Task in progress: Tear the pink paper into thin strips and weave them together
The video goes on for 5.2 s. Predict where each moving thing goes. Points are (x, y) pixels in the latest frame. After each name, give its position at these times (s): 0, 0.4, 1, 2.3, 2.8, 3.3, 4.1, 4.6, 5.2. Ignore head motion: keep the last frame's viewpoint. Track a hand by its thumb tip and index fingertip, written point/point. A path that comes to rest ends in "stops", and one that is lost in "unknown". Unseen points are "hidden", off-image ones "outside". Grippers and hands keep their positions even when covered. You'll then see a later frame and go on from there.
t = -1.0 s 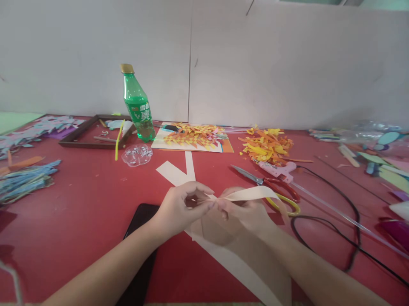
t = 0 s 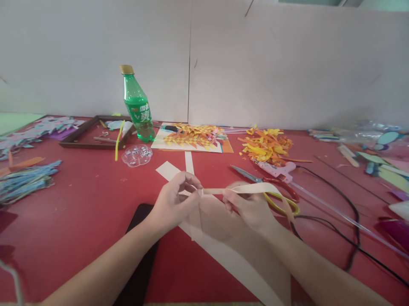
long thin pale pink paper strip: (257, 188) (257, 195) (257, 198) (253, 188) (256, 186) (263, 174) (261, 179) (249, 186) (256, 176)
left hand: (203, 193)/(199, 188) (213, 205)/(210, 202) (214, 209)/(212, 203) (213, 207)/(213, 212) (212, 205)/(211, 212) (190, 182)/(192, 189) (192, 178)/(191, 187) (212, 205)/(212, 207) (214, 205)/(215, 208)
right hand: (223, 189)/(226, 201) (215, 201)/(219, 209) (214, 207)/(219, 210) (215, 202)/(225, 213) (216, 200)/(222, 211) (238, 177)/(243, 186) (232, 180)/(238, 192) (217, 201)/(219, 207) (217, 202)/(218, 207)

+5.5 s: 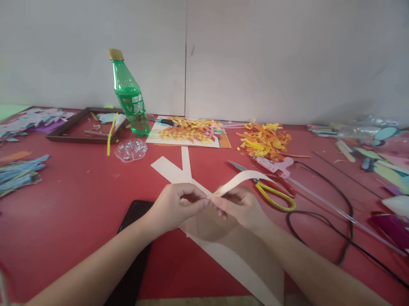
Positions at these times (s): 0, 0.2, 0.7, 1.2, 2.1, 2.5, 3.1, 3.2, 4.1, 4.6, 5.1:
long thin pale pink paper strip: (247, 175) (246, 171) (241, 168) (243, 170) (244, 176) (243, 177) (237, 179) (232, 180) (222, 190) (222, 192) (220, 193)
left hand: (209, 201)/(208, 204) (209, 201)/(208, 204) (208, 200)/(205, 205) (206, 203)/(205, 211) (210, 206)/(207, 215) (210, 205)/(204, 212) (210, 204)/(200, 214) (210, 204)/(199, 214) (211, 207)/(204, 220) (209, 207)/(202, 218) (210, 208)/(200, 219)

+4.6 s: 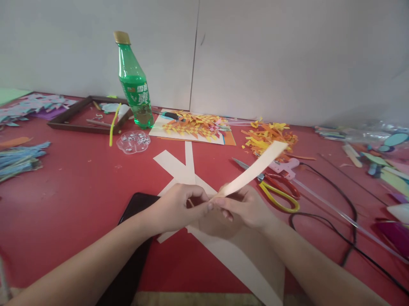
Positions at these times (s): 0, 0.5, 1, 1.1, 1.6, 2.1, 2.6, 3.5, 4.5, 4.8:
long thin pale pink paper strip: (228, 190) (225, 190) (218, 196) (217, 195) (215, 199) (207, 210) (205, 214) (195, 228) (197, 238) (196, 239)
left hand: (213, 204)/(205, 215) (215, 205)/(204, 215) (215, 204)/(210, 215) (215, 203)/(209, 215) (215, 204)/(203, 215) (214, 207)/(207, 218) (216, 206)/(207, 219) (214, 206)/(199, 223) (216, 209)/(211, 224) (217, 211)/(211, 224)
right hand: (215, 199)/(215, 205) (219, 196)/(221, 201) (215, 200)/(213, 203) (216, 197)/(214, 201) (220, 193)/(221, 198) (216, 196)/(216, 202) (216, 195)/(216, 202) (220, 194)/(224, 201) (215, 198)/(220, 206) (217, 197)/(222, 205)

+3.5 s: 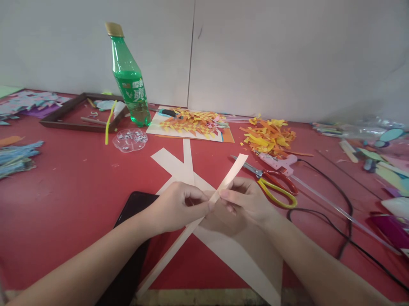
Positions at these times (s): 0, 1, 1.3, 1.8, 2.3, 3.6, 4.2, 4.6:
long thin pale pink paper strip: (194, 225) (196, 235) (195, 237) (192, 241) (192, 246) (180, 243) (183, 246) (182, 246)
left hand: (213, 203)/(198, 221) (215, 207)/(210, 221) (216, 209)/(210, 221) (214, 209)/(203, 222) (213, 216)/(199, 225) (214, 204)/(206, 219) (216, 206)/(200, 217) (215, 206)/(201, 218)
right hand: (218, 191)/(223, 198) (214, 196)/(219, 204) (215, 194)/(221, 202) (222, 185)/(224, 195) (224, 186)/(231, 195) (222, 188)/(230, 193) (219, 188)/(225, 197) (219, 189)/(225, 198)

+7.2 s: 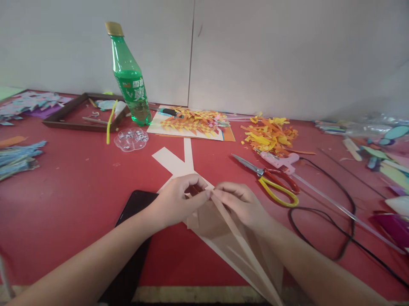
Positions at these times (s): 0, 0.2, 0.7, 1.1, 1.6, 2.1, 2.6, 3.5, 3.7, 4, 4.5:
long thin pale pink paper strip: (243, 244) (238, 245) (237, 251) (237, 252) (238, 251) (236, 250) (235, 227) (226, 227) (224, 221) (221, 213) (214, 200)
left hand: (212, 194)/(210, 198) (213, 198)/(210, 205) (215, 199)/(210, 207) (212, 201)/(207, 210) (212, 200)/(209, 208) (211, 201)/(210, 208) (191, 168)/(192, 173) (207, 181)/(203, 189) (203, 175)/(199, 183) (208, 179)/(206, 186) (212, 187)/(206, 193)
right hand: (215, 190)/(218, 204) (216, 188)/(216, 194) (214, 195)/(216, 196) (215, 198)/(217, 199) (216, 199)/(219, 199) (216, 199)/(220, 201) (218, 197)/(220, 200) (216, 201)/(220, 201) (216, 202)/(220, 202) (217, 201)/(221, 201) (216, 198)/(219, 198)

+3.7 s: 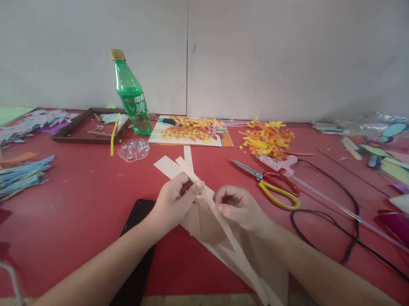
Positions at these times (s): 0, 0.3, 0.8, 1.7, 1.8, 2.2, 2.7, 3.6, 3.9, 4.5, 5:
long thin pale pink paper strip: (225, 227) (221, 219) (214, 206) (193, 182) (188, 177) (175, 169) (215, 229) (238, 237) (235, 240) (238, 251) (239, 252)
left hand: (202, 182)/(199, 190) (208, 186)/(206, 193) (211, 193)/(207, 199) (206, 187)/(202, 198) (199, 179)/(196, 191) (185, 166)/(185, 178) (221, 242)/(208, 250) (195, 173)/(189, 174) (200, 179)/(195, 173) (213, 205)/(212, 205) (213, 205)/(212, 209)
right hand: (217, 208)/(220, 208) (217, 207)/(221, 207) (216, 204)/(219, 204) (218, 207)/(221, 207) (219, 207)/(222, 206) (224, 201)/(226, 203) (220, 190)/(219, 206) (220, 214)/(226, 225) (228, 189)/(218, 196) (215, 200)/(216, 203) (216, 203)/(217, 204)

